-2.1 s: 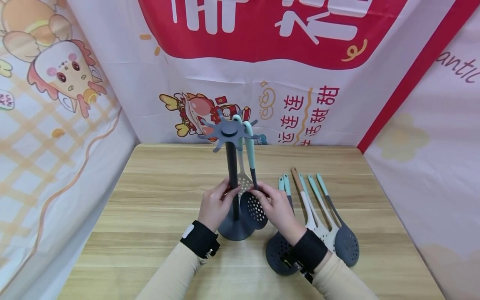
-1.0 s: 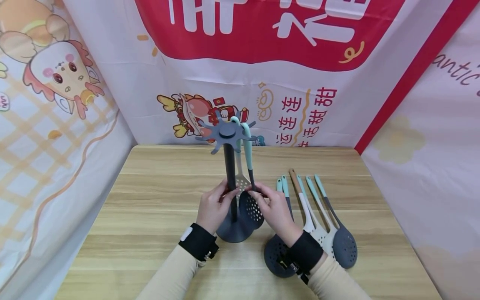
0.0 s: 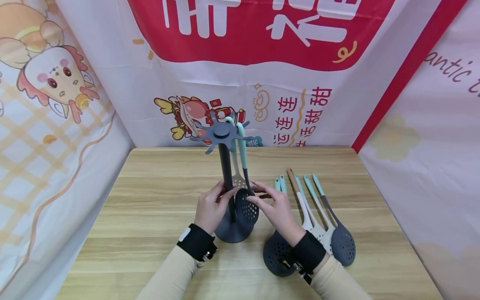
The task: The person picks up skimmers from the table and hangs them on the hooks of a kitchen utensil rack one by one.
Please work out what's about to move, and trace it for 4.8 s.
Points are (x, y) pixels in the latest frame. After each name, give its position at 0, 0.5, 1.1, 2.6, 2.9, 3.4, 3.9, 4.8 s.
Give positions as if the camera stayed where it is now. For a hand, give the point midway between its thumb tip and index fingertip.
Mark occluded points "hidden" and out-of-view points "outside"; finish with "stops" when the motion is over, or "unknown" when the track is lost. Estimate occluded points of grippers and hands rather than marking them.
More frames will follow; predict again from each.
right hand: (247, 189) (287, 192) (305, 200) (326, 205) (325, 207) (326, 209) stops

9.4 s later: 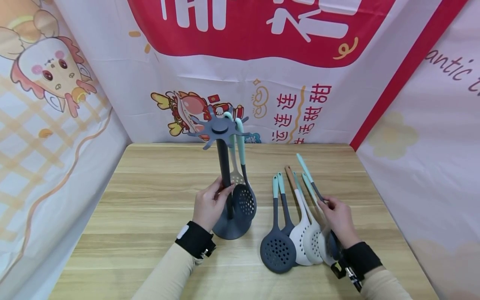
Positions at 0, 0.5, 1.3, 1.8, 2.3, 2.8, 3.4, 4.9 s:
dark gray skimmer with mint handle: (323, 202) (318, 202) (314, 203) (310, 204) (305, 206) (301, 208) (298, 209) (287, 205)
right hand: (316, 199) (310, 199) (305, 199) (300, 200) (297, 203) (293, 206) (288, 206) (283, 207)

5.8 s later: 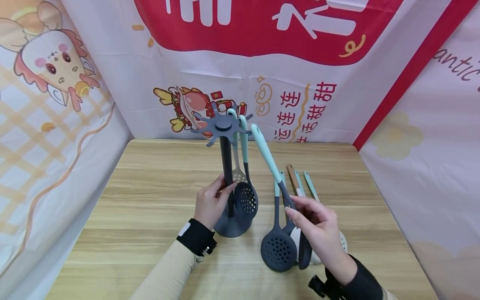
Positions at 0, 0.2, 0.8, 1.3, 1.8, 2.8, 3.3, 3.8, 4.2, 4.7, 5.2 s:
dark gray skimmer with mint handle: (289, 202) (288, 202) (282, 201) (265, 195) (263, 191) (255, 185) (266, 183) stops
off-white skimmer with mint handle: (314, 193) (314, 193) (314, 193) (314, 193) (314, 193) (314, 193) (314, 193) (314, 193) (314, 193) (338, 211) (337, 210)
left hand: (231, 180) (231, 180) (231, 180) (230, 180) (231, 180) (231, 181) (231, 183) (229, 174) (231, 167) stops
right hand: (285, 203) (284, 203) (275, 202) (258, 201) (254, 196) (244, 194) (270, 180) (308, 187) (317, 201) (316, 204) (315, 206)

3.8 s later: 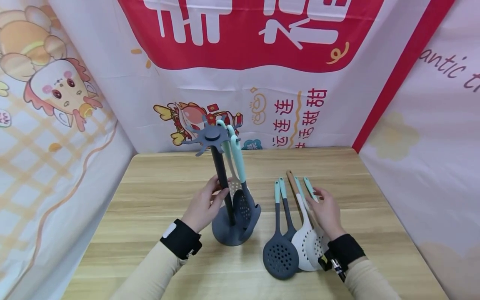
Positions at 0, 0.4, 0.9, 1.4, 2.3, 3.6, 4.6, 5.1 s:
off-white skimmer with mint handle: (311, 191) (311, 191) (319, 209) (317, 209) (316, 206) (282, 184) (258, 177) (262, 183)
right hand: (306, 191) (317, 205) (316, 208) (316, 210) (318, 209) (298, 190) (282, 190) (278, 191)

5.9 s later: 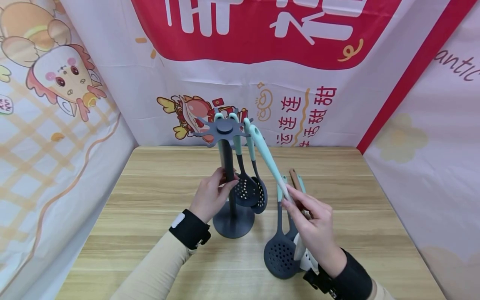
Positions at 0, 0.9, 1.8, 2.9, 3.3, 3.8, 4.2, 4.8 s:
off-white skimmer with mint handle: (287, 195) (284, 196) (276, 194) (264, 187) (263, 185) (260, 183) (258, 183) (256, 181)
right hand: (281, 194) (278, 195) (270, 194) (259, 189) (258, 185) (255, 185) (252, 188) (251, 188)

